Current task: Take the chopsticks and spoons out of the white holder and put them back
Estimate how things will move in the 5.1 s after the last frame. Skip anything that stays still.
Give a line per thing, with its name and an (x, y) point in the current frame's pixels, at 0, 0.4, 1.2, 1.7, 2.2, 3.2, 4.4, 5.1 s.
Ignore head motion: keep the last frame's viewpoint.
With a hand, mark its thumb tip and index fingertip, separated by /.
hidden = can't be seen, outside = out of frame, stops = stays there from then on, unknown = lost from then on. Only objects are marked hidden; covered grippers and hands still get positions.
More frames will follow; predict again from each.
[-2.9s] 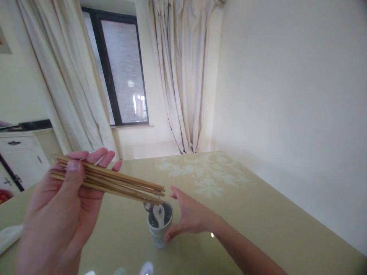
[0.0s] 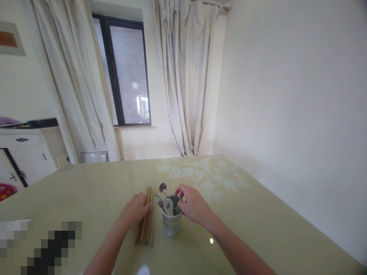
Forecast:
white utensil holder: (171, 219) (172, 220) (172, 220) (172, 220) (172, 220) (172, 220) (178, 215) (187, 223)
bundle of wooden chopsticks: (146, 218) (145, 219) (145, 219) (145, 219) (145, 219) (145, 219) (145, 218) (156, 222)
large metal spoon: (160, 203) (160, 203) (151, 213) (140, 224) (140, 224) (140, 224) (140, 217) (150, 220)
slender metal spoon: (164, 191) (166, 190) (166, 190) (166, 193) (123, 209) hidden (131, 228) (140, 228)
white ceramic spoon: (169, 207) (169, 207) (169, 207) (169, 207) (169, 207) (169, 189) (143, 202) (158, 205)
left hand: (149, 200)/(146, 200) (159, 199)/(161, 198) unknown
right hand: (181, 202)/(176, 197) (182, 202)/(176, 197) (183, 202)/(177, 197) (182, 202)/(177, 197) (183, 202)/(178, 198) (183, 201)/(180, 199) (189, 199)/(189, 206) (199, 206)/(198, 213)

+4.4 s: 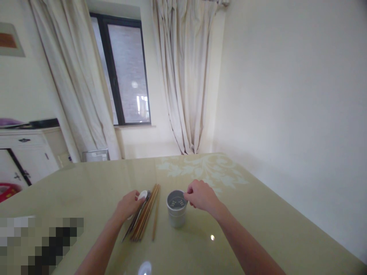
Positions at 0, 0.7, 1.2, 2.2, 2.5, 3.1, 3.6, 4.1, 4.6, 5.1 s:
white utensil holder: (177, 211) (186, 218) (186, 221) stops
bundle of wooden chopsticks: (146, 214) (156, 218) (167, 201) stops
large metal spoon: (139, 213) (150, 216) hidden hidden hidden hidden hidden (145, 221) stops
slender metal spoon: (131, 224) (140, 224) hidden hidden hidden hidden hidden (137, 229) stops
white ceramic spoon: (142, 198) (156, 201) (153, 203) stops
wooden chopstick: hidden hidden hidden (187, 177) (190, 188) (184, 195) (188, 195) stops
wooden chopstick: hidden hidden hidden hidden hidden hidden (174, 194) (198, 188) (196, 186) (193, 186)
left hand: (142, 198)/(140, 198) (154, 201)/(153, 203) (169, 206)/(168, 208) (172, 183)/(170, 191) (164, 205)/(165, 207) (163, 209)/(163, 211) (179, 186)/(177, 189) (184, 189)/(185, 186) (186, 189)/(185, 187) (189, 192)/(188, 186)
right hand: (188, 196)/(188, 202) (197, 202)/(197, 209) (190, 199)/(198, 207) (192, 165)/(188, 166) (189, 173)/(189, 175) (183, 184)/(186, 194) (180, 174)/(178, 179) (199, 158)/(198, 170) (196, 161)/(196, 170) (193, 167)/(192, 175)

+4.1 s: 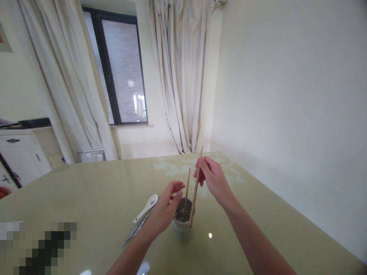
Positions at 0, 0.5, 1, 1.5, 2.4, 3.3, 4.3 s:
wooden chopstick: (196, 187) (194, 185) (191, 185) (187, 190) (182, 194) hidden hidden
wooden chopstick: hidden hidden hidden hidden hidden (180, 183) (183, 193)
left hand: (182, 189)/(183, 185) (184, 189)/(183, 187) (187, 192)/(186, 186) (180, 189)/(181, 187) (158, 210)/(159, 209) (170, 181)/(170, 191) (158, 212)/(157, 213)
right hand: (197, 157)/(196, 169) (194, 160)/(194, 169) (191, 167)/(190, 174) (185, 173)/(185, 184) (179, 183)/(181, 195) (188, 164)/(185, 169) (182, 182)/(183, 189)

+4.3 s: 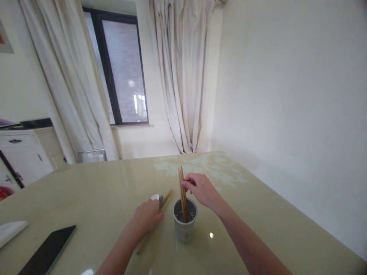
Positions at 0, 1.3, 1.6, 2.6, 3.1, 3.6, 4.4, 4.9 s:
wooden chopstick: hidden hidden hidden hidden (155, 228) (175, 204) (181, 194) hidden
wooden chopstick: hidden hidden hidden hidden hidden hidden (153, 219) (150, 200)
left hand: (159, 212)/(158, 213) (153, 213)/(155, 212) (154, 212)/(155, 211) (156, 212)/(157, 211) (156, 214)/(160, 210) (177, 196)/(177, 194) (152, 214)/(155, 212) (153, 198)/(152, 200)
right hand: (183, 182)/(184, 189) (187, 179)/(187, 188) (186, 183)/(186, 193) (185, 184)/(185, 194) (190, 176)/(191, 186) (179, 176)/(178, 180) (177, 185)/(175, 182) (178, 181)/(177, 182)

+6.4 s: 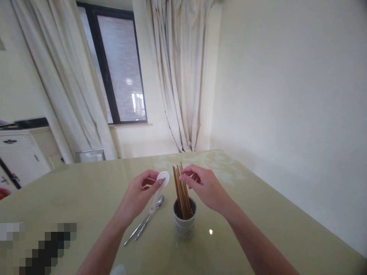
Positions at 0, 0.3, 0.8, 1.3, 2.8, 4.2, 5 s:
white utensil holder: (185, 220) (185, 220) (185, 220) (185, 220) (185, 220) (185, 220) (199, 204)
bundle of wooden chopsticks: (182, 195) (182, 195) (182, 195) (182, 195) (182, 195) (182, 195) (197, 179)
large metal spoon: (150, 215) (150, 215) (150, 215) (150, 215) (177, 190) (183, 196) (196, 188)
slender metal spoon: (139, 225) (139, 225) (154, 207) (165, 193) hidden (177, 190) (190, 181)
white ceramic spoon: (160, 188) (182, 191) (186, 206) (190, 208) (190, 208) (190, 208) (203, 197)
left hand: (165, 180)/(162, 181) (170, 183)/(170, 181) (152, 205)/(152, 208) (170, 183)/(168, 187) (179, 190)/(175, 192) (167, 191)/(162, 206) (170, 213)/(161, 227)
right hand: (181, 176)/(181, 178) (185, 173)/(183, 178) (186, 197)/(187, 201) (178, 179)/(176, 180) (185, 172)/(181, 175) (203, 191)/(212, 205) (194, 210)/(199, 193)

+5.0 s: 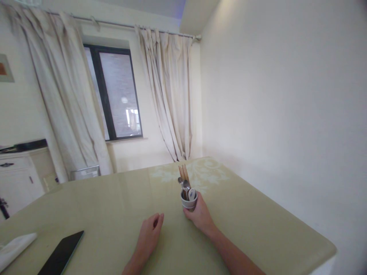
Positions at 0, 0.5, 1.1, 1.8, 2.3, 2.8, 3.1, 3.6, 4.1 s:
white utensil holder: (189, 202) (209, 190) (209, 192) (209, 192) (209, 192) (209, 192) (209, 192) (206, 193) (161, 213)
bundle of wooden chopsticks: (185, 180) (206, 171) (204, 171) (204, 171) (204, 171) (204, 171) (204, 171) (200, 172) (157, 189)
large metal spoon: (186, 189) (207, 178) (206, 178) (206, 178) (206, 178) (206, 178) (206, 178) (202, 180) (158, 197)
slender metal spoon: (181, 183) (202, 174) (201, 174) (201, 174) (201, 174) (201, 174) (201, 174) (197, 176) (152, 194)
white ceramic spoon: (192, 196) (211, 184) (211, 184) (211, 184) (211, 184) (211, 184) (211, 184) (207, 186) (164, 204)
left hand: (165, 212)/(158, 227) (165, 213)/(158, 228) (175, 234)/(175, 238) unknown
right hand: (185, 208)/(190, 193) (204, 193)/(211, 182) (184, 227)/(172, 220) (178, 227)/(171, 221) (173, 238)/(169, 230) (175, 233)/(174, 215) (204, 191)/(219, 180) (200, 194)/(208, 186) (158, 222)/(165, 204)

